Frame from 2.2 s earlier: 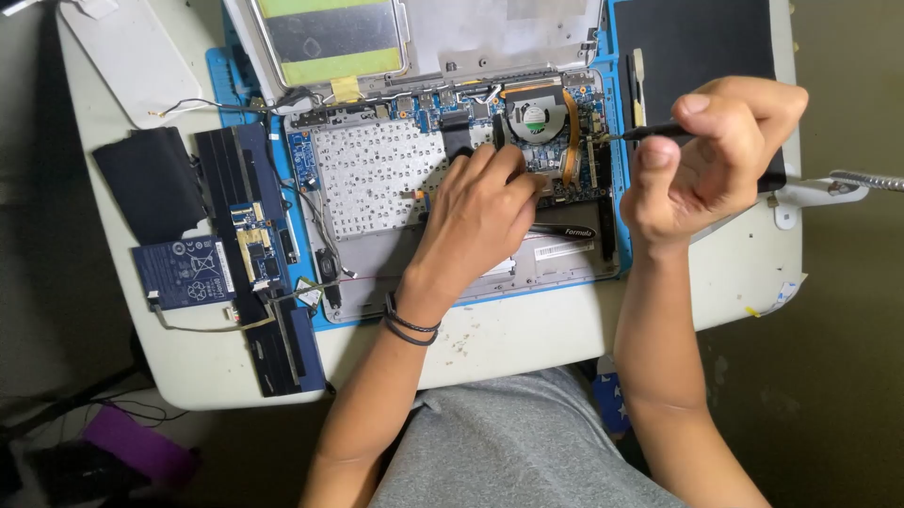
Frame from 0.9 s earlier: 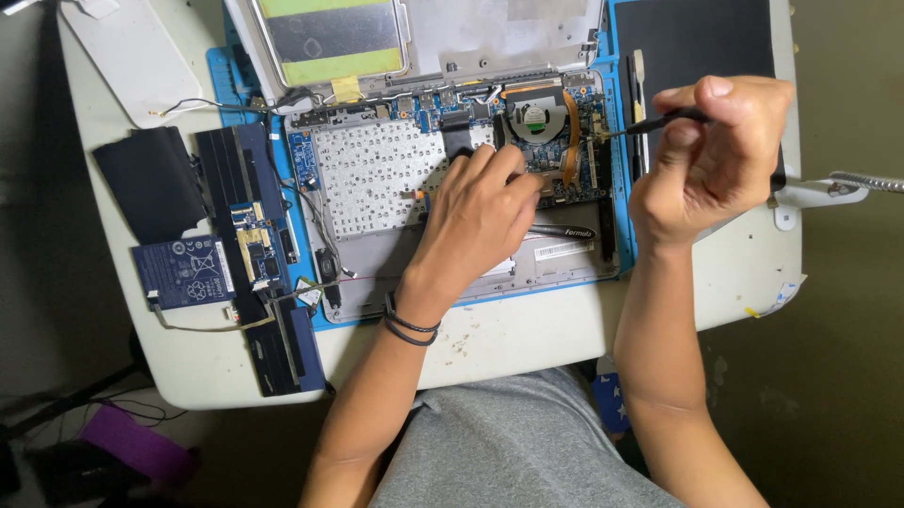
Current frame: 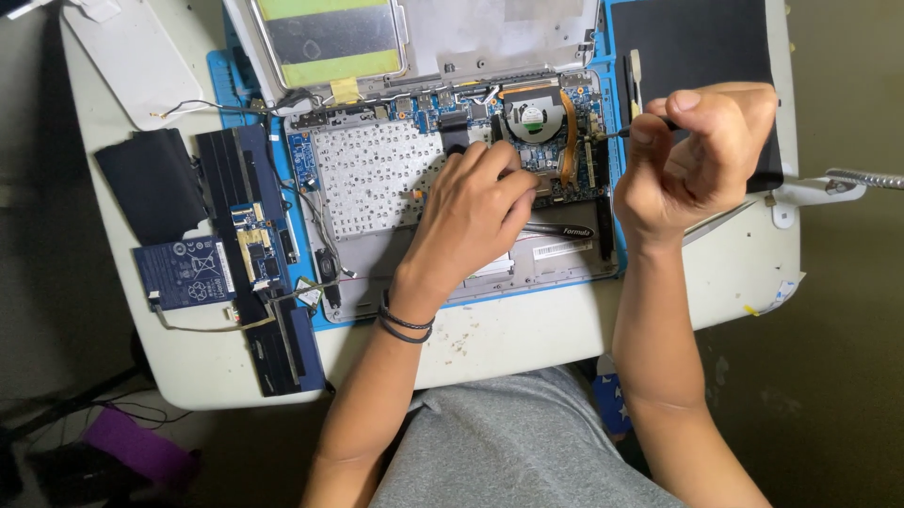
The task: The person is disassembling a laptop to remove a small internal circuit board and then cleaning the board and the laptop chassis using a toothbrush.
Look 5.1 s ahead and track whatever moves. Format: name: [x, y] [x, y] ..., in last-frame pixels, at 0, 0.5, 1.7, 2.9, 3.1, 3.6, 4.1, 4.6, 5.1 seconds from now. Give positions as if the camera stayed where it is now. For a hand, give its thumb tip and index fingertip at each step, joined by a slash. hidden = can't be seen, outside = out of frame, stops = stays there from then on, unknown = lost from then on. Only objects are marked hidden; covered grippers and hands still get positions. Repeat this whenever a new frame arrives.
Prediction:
black precision screwdriver: [667, 124] [652, 120] [515, 130] [486, 122] [486, 123] [501, 109] stops
small blue circuit board with black flap: [257, 244] [257, 244] [257, 244] [257, 244] [257, 244] [257, 244] [257, 244] [266, 243] [301, 231]
left hand: [528, 188]/[526, 191] [459, 151]/[472, 140] [381, 136]/[393, 129] [459, 211]/[456, 199] [450, 208]/[446, 218] [433, 196]/[437, 210] [454, 205]/[446, 204] [454, 187]/[453, 192] [456, 196]/[462, 205]
right hand: [664, 104]/[672, 107] [662, 108]/[660, 102] [515, 133]/[526, 146] [484, 126]/[464, 121] [485, 128]/[466, 121] [448, 123]/[439, 121] [265, 245]/[256, 243] [266, 238]/[263, 248] [312, 221]/[284, 211]

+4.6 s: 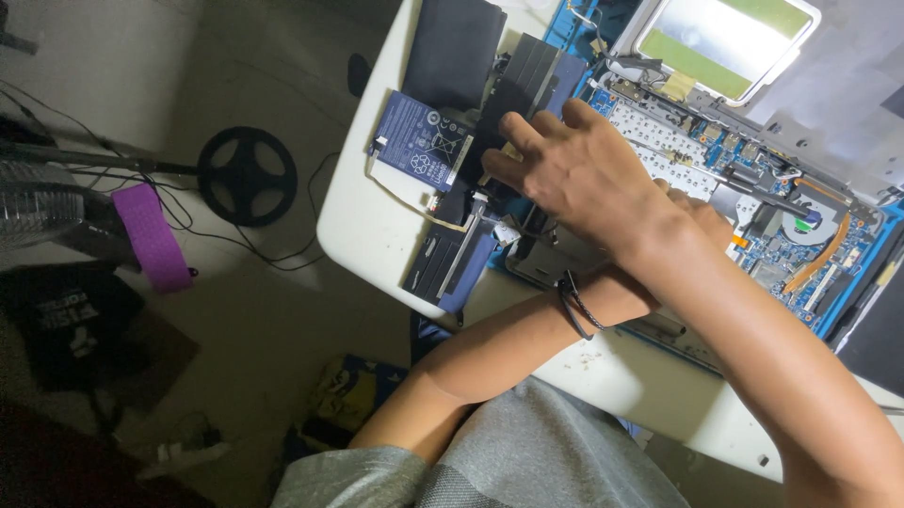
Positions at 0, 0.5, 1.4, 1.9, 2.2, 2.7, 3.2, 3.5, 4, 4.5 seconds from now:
small blue circuit board with black flap: [501, 164] [551, 177] [844, 181] [836, 156] [841, 129] [858, 215] [833, 221] [838, 220] [839, 206] [849, 225]
black and white toothbrush: [717, 302] [717, 302] [717, 302] [728, 284] [788, 301] outside outside outside outside outside
left hand: [699, 230]/[690, 232] [702, 240]/[696, 250] outside outside outside/[901, 110] outside [869, 193]/[888, 202] [873, 190]/outside [873, 178]/[882, 198] [889, 195]/outside
right hand: [526, 163]/[512, 169] [588, 180]/[577, 156] [845, 232]/[872, 205] [758, 301]/[787, 294] [827, 312]/[830, 307] outside outside outside outside outside

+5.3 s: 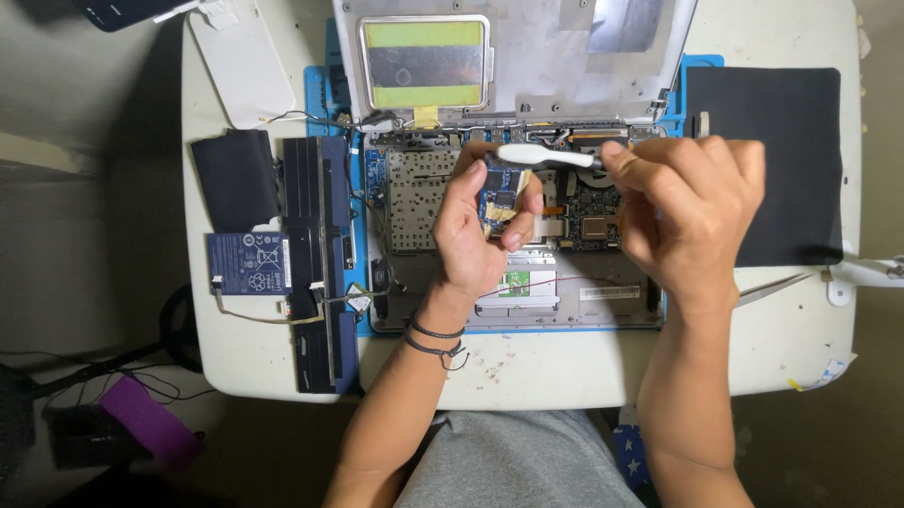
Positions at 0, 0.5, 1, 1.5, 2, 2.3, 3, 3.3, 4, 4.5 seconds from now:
small blue circuit board with black flap: [503, 195] [503, 189] [511, 179] [533, 175] [545, 184] [538, 189] [521, 185] [510, 184] stops
black and white toothbrush: [599, 162] [616, 156] [609, 160] [593, 153] [609, 144] [604, 150] [605, 161] [613, 154] [583, 178] [598, 169]
left hand: [482, 168]/[502, 165] [483, 169]/[500, 173] [495, 165]/[513, 160] [507, 164]/[509, 177] [506, 159]/[519, 162] [505, 167]/[548, 155] [474, 149]/[555, 149] [464, 148]/[543, 149] [469, 152]/[549, 162] [461, 150]/[540, 159]
right hand: [623, 146]/[618, 166] [649, 147]/[630, 162] [636, 167]/[621, 162] [577, 179]/[586, 159] [583, 166]/[595, 164] [582, 168]/[600, 150] [617, 157]/[631, 157] [628, 146]/[641, 154] [591, 166]/[602, 176] [605, 164]/[615, 175]

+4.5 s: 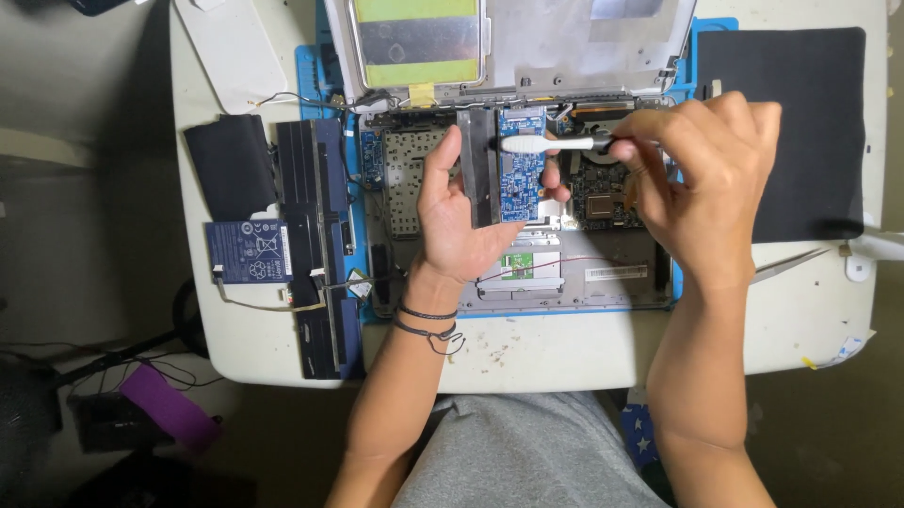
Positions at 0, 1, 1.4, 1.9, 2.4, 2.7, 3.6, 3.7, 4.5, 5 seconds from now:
black and white toothbrush: [599, 144] [601, 170] [591, 168] [585, 175] [595, 190] [596, 191] [614, 138] [614, 128] [618, 120] [615, 131]
left hand: [455, 128]/[537, 135] [448, 123]/[507, 127] [457, 125]/[525, 140] [456, 126]/[531, 140] [445, 126]/[529, 136] [433, 121]/[531, 133] [496, 145]/[537, 145] [502, 149]/[545, 143] [498, 147]/[545, 139] [494, 147]/[539, 140]
right hand: [607, 138]/[618, 150] [612, 153]/[617, 166] [596, 154]/[609, 163] [590, 165]/[601, 169] [599, 181]/[606, 184] [603, 183]/[612, 186] [631, 127]/[638, 133] [629, 122]/[638, 126] [633, 114]/[639, 116] [633, 117]/[640, 129]

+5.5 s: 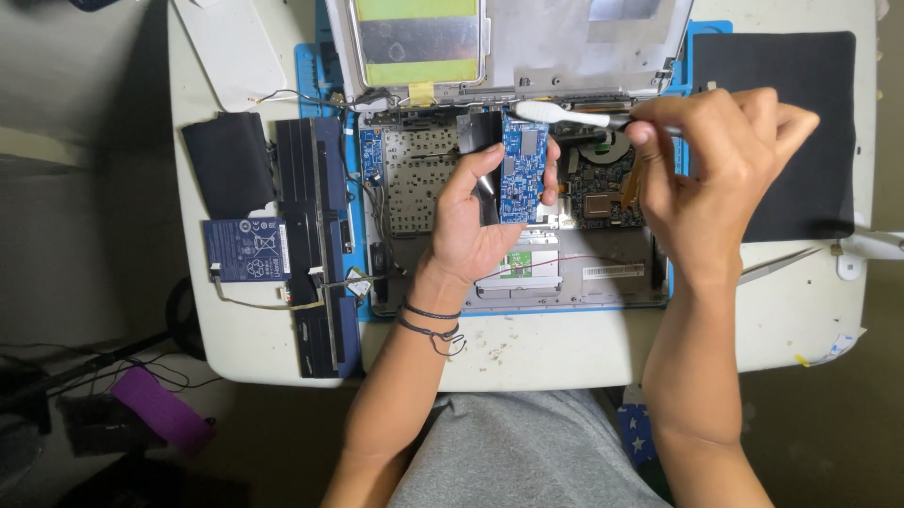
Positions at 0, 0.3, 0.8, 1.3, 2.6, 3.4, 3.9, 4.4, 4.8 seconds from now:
small blue circuit board with black flap: [513, 167] [507, 165] [506, 165] [496, 164] [495, 165] [491, 162] [492, 160] [499, 164] [493, 161]
black and white toothbrush: [617, 123] [611, 131] [613, 125] [622, 120] [592, 135] [582, 157] [571, 172] [584, 173] [590, 181]
left hand: [501, 148]/[547, 144] [496, 148]/[544, 141] [497, 148]/[538, 132] [480, 146]/[525, 131] [474, 147]/[520, 138] [477, 143]/[514, 128] [479, 145]/[519, 130] [487, 148]/[530, 136] [478, 144]/[522, 132]
right hand: [636, 112]/[639, 122] [627, 114]/[634, 135] [625, 114]/[631, 129] [634, 108]/[637, 122] [602, 124]/[614, 138] [590, 143]/[604, 152] [576, 155]/[587, 164] [591, 163]/[602, 164] [597, 172]/[604, 175]

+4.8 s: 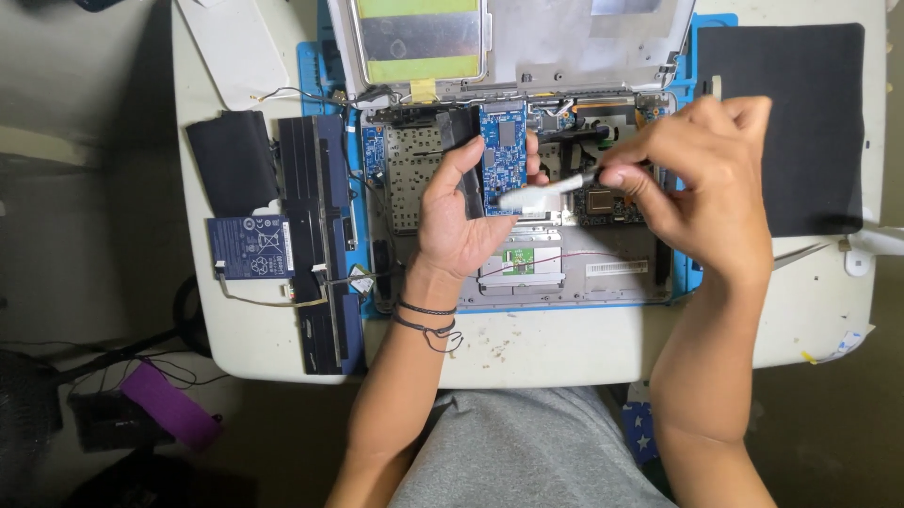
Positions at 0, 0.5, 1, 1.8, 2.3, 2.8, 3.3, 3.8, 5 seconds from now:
small blue circuit board with black flap: [494, 158] [496, 158] [504, 161] [509, 161] [507, 165] [510, 167] [518, 170] [517, 171] [511, 167]
black and white toothbrush: [592, 178] [611, 155] [616, 144] [600, 163] [615, 120] [610, 121] [626, 124] [620, 121] [601, 136]
left hand: [479, 141]/[524, 129] [484, 140]/[525, 134] [491, 143]/[524, 150] [495, 145]/[537, 140] [497, 146]/[531, 136] [500, 147]/[541, 138] [507, 150]/[546, 148] [505, 150]/[548, 146] [501, 149]/[538, 142]
right hand: [599, 169]/[606, 171] [619, 141]/[630, 153] [624, 133]/[633, 144] [610, 147]/[619, 157] [626, 112]/[633, 120] [628, 109]/[630, 126] [649, 110]/[642, 133] [643, 106]/[637, 135] [613, 124]/[623, 137]

